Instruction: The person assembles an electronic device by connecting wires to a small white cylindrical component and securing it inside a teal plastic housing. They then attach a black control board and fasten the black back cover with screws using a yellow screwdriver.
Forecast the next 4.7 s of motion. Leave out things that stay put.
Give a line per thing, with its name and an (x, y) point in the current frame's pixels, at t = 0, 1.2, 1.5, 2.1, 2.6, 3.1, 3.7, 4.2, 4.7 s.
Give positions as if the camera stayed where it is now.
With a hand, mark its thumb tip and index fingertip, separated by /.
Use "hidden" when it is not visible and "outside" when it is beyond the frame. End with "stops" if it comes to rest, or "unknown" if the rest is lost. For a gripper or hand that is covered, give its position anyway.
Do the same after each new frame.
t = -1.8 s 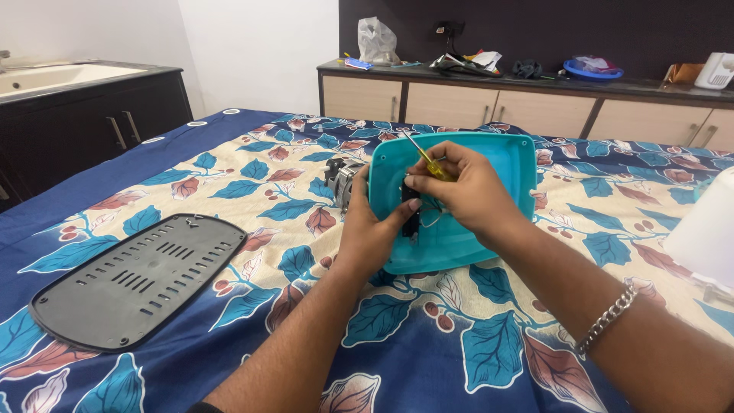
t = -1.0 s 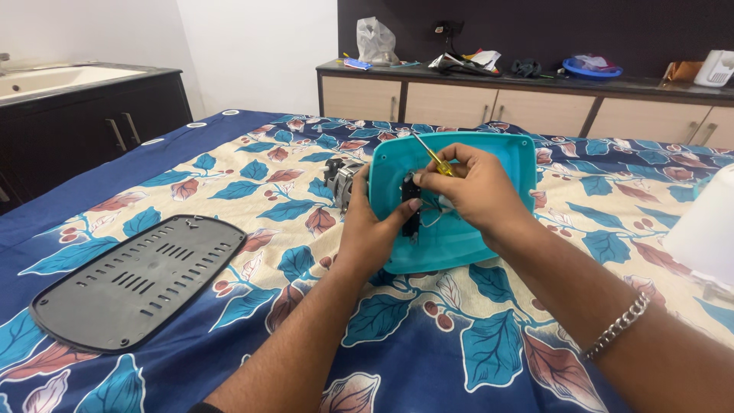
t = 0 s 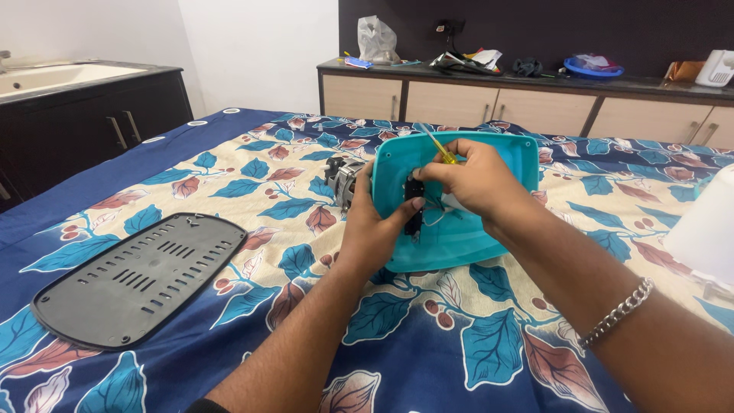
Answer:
yellow screwdriver: (445, 153) (454, 162) (456, 186) (464, 194) (458, 187) (452, 191) (428, 177) (423, 178) (419, 179)
left hand: (420, 202)/(383, 161) (415, 185)/(408, 166) (415, 181)/(409, 170) (415, 181)/(407, 169) (416, 181)/(409, 171) (415, 184)/(410, 172) (410, 183)/(406, 170) (406, 182)/(404, 167) (406, 183)/(401, 159)
right hand: (420, 175)/(430, 168) (447, 176)/(452, 166) (454, 199)/(454, 178) (457, 207)/(453, 193) (451, 200)/(451, 187) (438, 204)/(436, 187) (433, 197)/(417, 158) (427, 197)/(407, 179) (428, 210)/(407, 198)

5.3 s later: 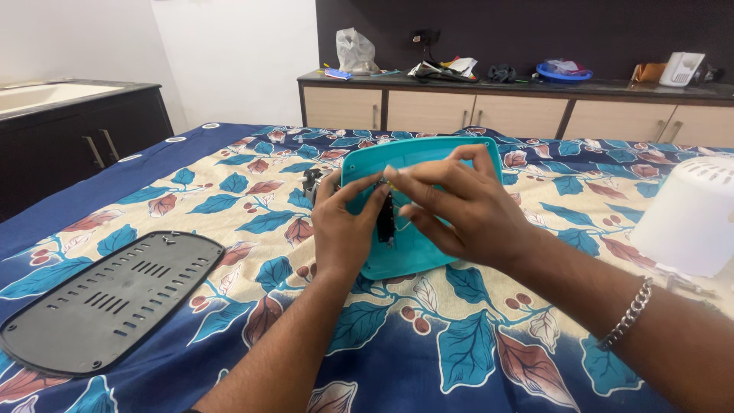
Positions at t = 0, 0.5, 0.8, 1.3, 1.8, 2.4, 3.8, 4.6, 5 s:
right hand: (408, 214)/(389, 187) (408, 210)/(383, 193) (402, 217)/(382, 199) (407, 209)/(389, 185) (409, 212)/(389, 194) (415, 204)/(389, 190) (414, 200)/(389, 193) (399, 217)/(390, 199) (409, 211)/(385, 193)

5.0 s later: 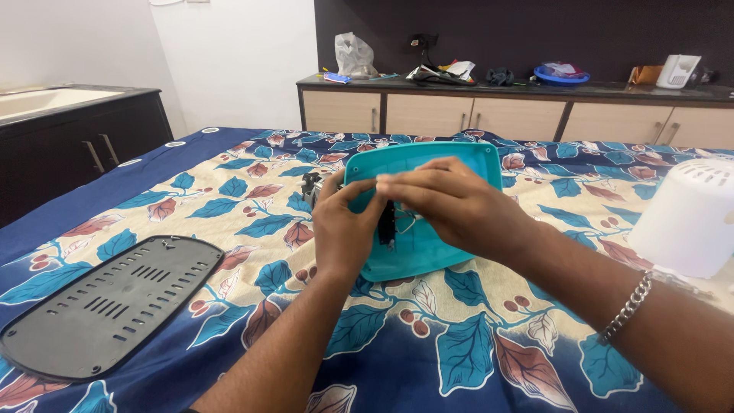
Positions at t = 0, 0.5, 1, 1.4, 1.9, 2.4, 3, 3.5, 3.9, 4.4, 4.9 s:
yellow screwdriver: hidden hidden hidden (393, 188) (406, 192) (443, 182) (548, 165) (567, 198) (531, 221) (568, 200) (589, 215)
teal plastic housing: (422, 210) (421, 210) (421, 209) (422, 208) (424, 205) (434, 211) (443, 210) (445, 212) (435, 209) (431, 210) (440, 217)
left hand: (385, 192)/(378, 179) (384, 191)/(378, 176) (386, 192)/(377, 172) (388, 194)/(378, 173) (390, 199)/(379, 176) (294, 159)/(269, 143) (394, 225)/(378, 186) (423, 246)/(356, 154) (408, 240)/(355, 149) (395, 231)/(349, 153) (408, 202)/(372, 163)
right hand: (407, 212)/(384, 194) (399, 219)/(392, 205) (412, 211)/(397, 200) (406, 211)/(404, 195) (404, 218)/(412, 190) (450, 201)/(464, 176) (559, 175)/(536, 196) (555, 210)/(541, 217) (505, 246)/(515, 234) (560, 206)/(540, 221) (579, 224)/(579, 211)

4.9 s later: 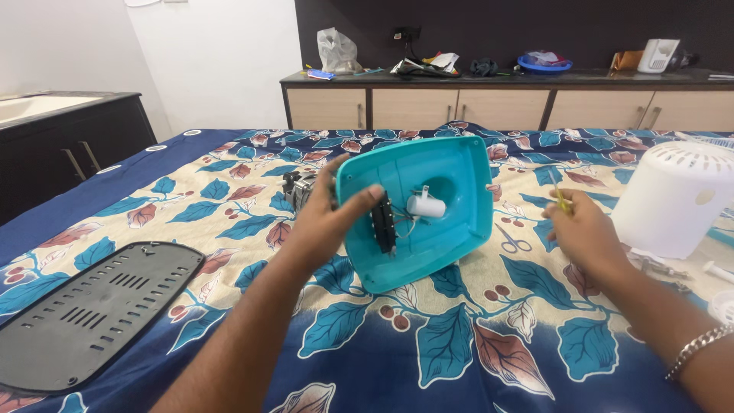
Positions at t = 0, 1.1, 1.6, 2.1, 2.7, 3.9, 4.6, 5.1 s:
yellow screwdriver: (562, 200) (569, 233) stops
teal plastic housing: (416, 210) (417, 214) (417, 214) (417, 213) (439, 189) (424, 209) (428, 208) (393, 210)
metal electric motor: (299, 192) (311, 201) (312, 201) (313, 199) (285, 176) (315, 195) (298, 192) (298, 192)
left hand: (378, 198)/(343, 160) (301, 187)/(288, 204) (318, 171)/(318, 206) (337, 182)/(331, 193) (297, 179)/(284, 176) (330, 179)/(324, 191) (379, 209)/(348, 175) (313, 205)/(306, 178)
right hand: (554, 209)/(555, 196) outside (537, 65)/(548, 22) (448, 147)/(487, 137) (454, 93)/(466, 99) (473, 113)/(478, 133) (480, 207)/(492, 189) (458, 227)/(474, 197)

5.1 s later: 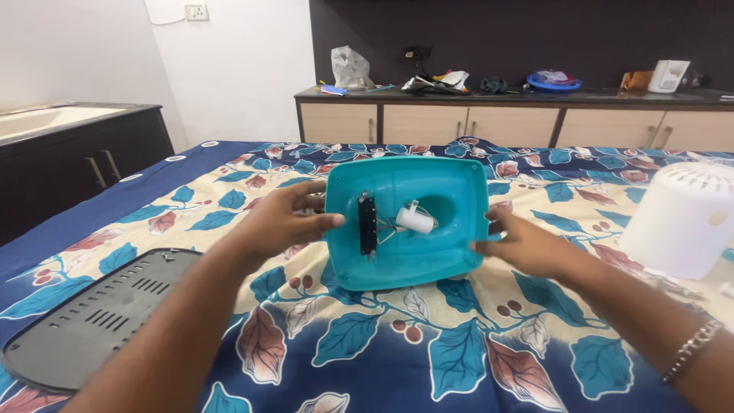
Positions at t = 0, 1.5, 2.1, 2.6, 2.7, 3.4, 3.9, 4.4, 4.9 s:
black vented back cover: (109, 315) (128, 290) (404, 337) (504, 348) (505, 349) (507, 353) (498, 356) stops
left hand: (331, 216)/(323, 190) (117, 242)/(126, 239) (384, 262)/(385, 261) (468, 277)/(470, 273) (469, 277)/(471, 271) (479, 296)/(482, 283) (483, 298)/(473, 290) (519, 280)/(510, 276) (544, 273)/(530, 260)
right hand: (471, 242)/(486, 212) (459, 243)/(468, 257) (535, 259)/(534, 266) (532, 301)/(527, 275) (530, 302)/(524, 276) (537, 290)/(527, 276) (540, 303)/(537, 303) (582, 281)/(591, 287) (582, 280)/(578, 275)

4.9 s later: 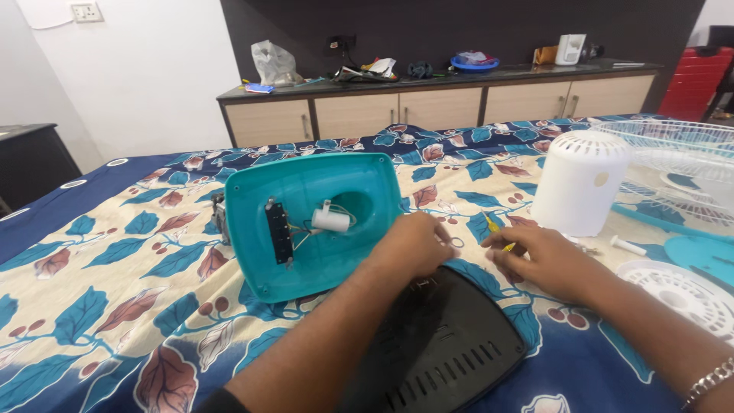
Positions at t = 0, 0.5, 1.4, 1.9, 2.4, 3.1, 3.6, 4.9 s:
black vented back cover: (434, 343) (434, 343) (434, 343) (434, 343) (429, 337) (398, 311) (360, 202) (320, 223)
left hand: (456, 256)/(445, 244) (434, 288)/(434, 280) (478, 241)/(477, 213) (391, 273)/(387, 251) (316, 319)/(300, 307) (290, 266)/(298, 261) (220, 239)/(228, 205) (221, 236)/(214, 223)
right hand: (490, 258)/(489, 253) (485, 259)/(477, 251) (488, 239)/(481, 244) (479, 261)/(481, 255) (453, 278)/(459, 271) (451, 252)/(458, 254) (425, 171)/(393, 195) (391, 202)/(395, 181)

